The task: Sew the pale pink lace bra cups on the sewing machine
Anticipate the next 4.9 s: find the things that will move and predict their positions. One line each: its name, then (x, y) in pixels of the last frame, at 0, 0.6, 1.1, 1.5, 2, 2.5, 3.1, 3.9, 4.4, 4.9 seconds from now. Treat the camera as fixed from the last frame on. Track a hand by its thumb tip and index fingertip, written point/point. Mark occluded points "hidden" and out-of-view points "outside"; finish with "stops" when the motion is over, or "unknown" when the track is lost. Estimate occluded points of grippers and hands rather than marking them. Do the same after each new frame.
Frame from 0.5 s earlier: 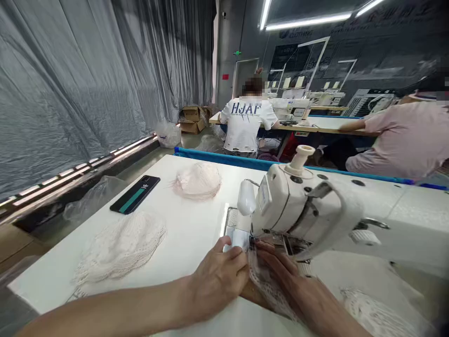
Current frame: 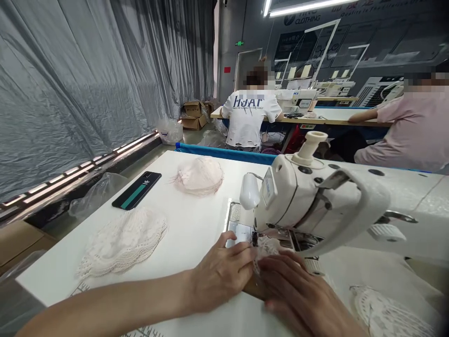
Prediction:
pale pink lace bra cup with sheer mesh lining: (265, 255) (267, 258) (269, 254) (267, 247) (265, 245) (266, 324) hidden hidden hidden outside
pale pink lace piece: (384, 315) (384, 315) (384, 315) (384, 315) (384, 315) (384, 315) (384, 315) (384, 315) (316, 329) outside
left hand: (247, 261)/(251, 266) (245, 261)/(248, 271) (249, 265)/(255, 267) (250, 256)/(258, 253) (241, 244)/(251, 243) outside/(252, 274) unknown
right hand: (269, 290)/(260, 275) (273, 290)/(261, 292) (270, 301)/(262, 271) (264, 301)/(260, 265) (264, 292)/(261, 261) (295, 319)/outside unknown

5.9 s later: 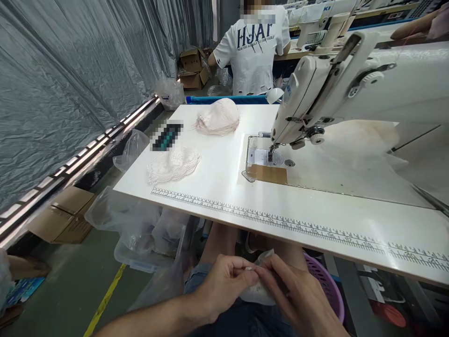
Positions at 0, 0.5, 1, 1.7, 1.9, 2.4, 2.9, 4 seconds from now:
pale pink lace bra cup with sheer mesh lining: (258, 293) (254, 302) (250, 305) (248, 305) (253, 310) (257, 318) (260, 324) (255, 326)
pale pink lace piece: (257, 283) (252, 292) (243, 295) (247, 303) (247, 312) (251, 318) (252, 327) (256, 328)
left hand: (266, 273)/(267, 278) (262, 293)/(259, 294) (248, 286)/(242, 293) (246, 300)/(242, 297) (247, 322)/(248, 306) (251, 323)/(251, 312) (248, 329)/(249, 315) (260, 319)/(252, 314)
right hand: (261, 266)/(266, 277) (269, 318)/(258, 262) (262, 304)/(265, 310) (265, 313)/(261, 304) (263, 317)/(265, 319) outside/(265, 324) (271, 336)/outside (262, 320)/outside

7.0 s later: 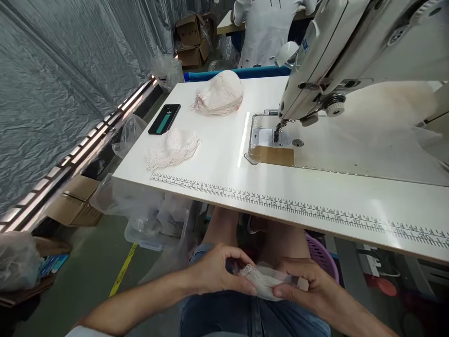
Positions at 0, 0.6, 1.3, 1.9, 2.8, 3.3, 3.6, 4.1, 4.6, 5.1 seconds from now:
pale pink lace bra cup with sheer mesh lining: (265, 283) (266, 282) (272, 297) (274, 294) (268, 295) (269, 300) (275, 299) (270, 290) (271, 294) (257, 277)
pale pink lace piece: (261, 280) (263, 276) (272, 290) (271, 288) (266, 285) (266, 282) (274, 297) (272, 289) (271, 287) (260, 269)
left hand: (260, 297)/(257, 273) (269, 286)/(263, 278) (277, 296)/(271, 298) (274, 286)/(268, 288) (269, 292)/(268, 290) (281, 296)/(272, 295) (276, 294)/(267, 291) (275, 288)/(265, 283) (283, 292)/(271, 290) (264, 271)/(260, 276)
right hand: (268, 287)/(279, 298) (266, 283)/(281, 295) (272, 298)/(281, 302) (274, 291)/(290, 307) (269, 289)/(281, 303) (271, 290)/(279, 295) (279, 275)/(286, 301) (281, 302)/(283, 310) (277, 296)/(281, 305) (271, 274)/(271, 273)

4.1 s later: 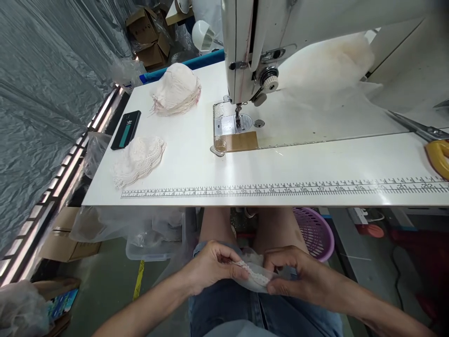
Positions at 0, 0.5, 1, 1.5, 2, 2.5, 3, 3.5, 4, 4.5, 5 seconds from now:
pale pink lace bra cup with sheer mesh lining: (253, 277) (255, 281) (242, 267) (245, 239) (256, 270) (251, 265) (258, 265) (250, 268) (246, 279) (252, 280) (255, 288)
pale pink lace piece: (255, 275) (255, 274) (244, 259) (251, 245) (257, 264) (253, 262) (258, 263) (254, 271) (250, 275) (252, 273) (255, 274)
left hand: (255, 276)/(249, 271) (262, 277)/(256, 276) (246, 260)/(245, 265) (239, 237)/(249, 247) (238, 252)/(248, 249) (225, 257)/(241, 259) (248, 279)/(248, 273) (247, 301)/(248, 280) (228, 290)/(245, 278) (249, 289)/(248, 277) (260, 293)/(251, 283)
right hand: (264, 286)/(269, 292) (260, 281)/(267, 288) (254, 261)/(255, 258) (241, 259)/(246, 246) (256, 255)/(262, 263) (260, 255)/(268, 264) (261, 254)/(269, 262) (261, 258)/(269, 265) (260, 258)/(268, 266) (252, 270)/(265, 277) (256, 271)/(261, 277)

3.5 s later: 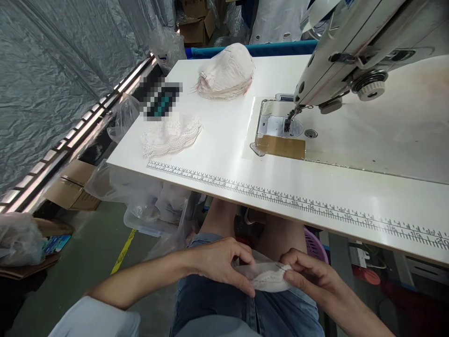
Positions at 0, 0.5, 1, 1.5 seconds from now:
pale pink lace bra cup with sheer mesh lining: (266, 275) (260, 284) (268, 287) (268, 296)
left hand: (262, 306)/(260, 285) (248, 291)/(258, 283) (270, 297)/(261, 283) (281, 304)/(262, 289)
right hand: (280, 269)/(284, 278) (279, 269)/(282, 279) (270, 279)/(278, 288) (272, 280)/(272, 287)

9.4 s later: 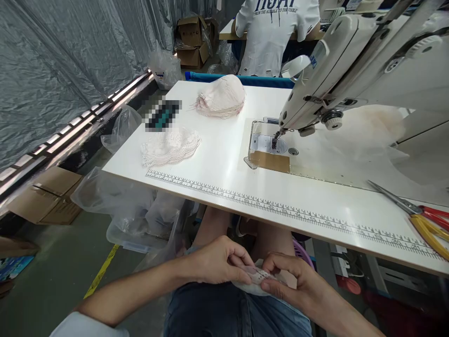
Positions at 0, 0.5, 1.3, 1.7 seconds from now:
left hand: (257, 286)/(257, 275) (256, 286)/(258, 276) (261, 295)/(259, 284) unknown
right hand: (258, 280)/(267, 287) (259, 283)/(267, 288) (258, 285)/(268, 297) unknown

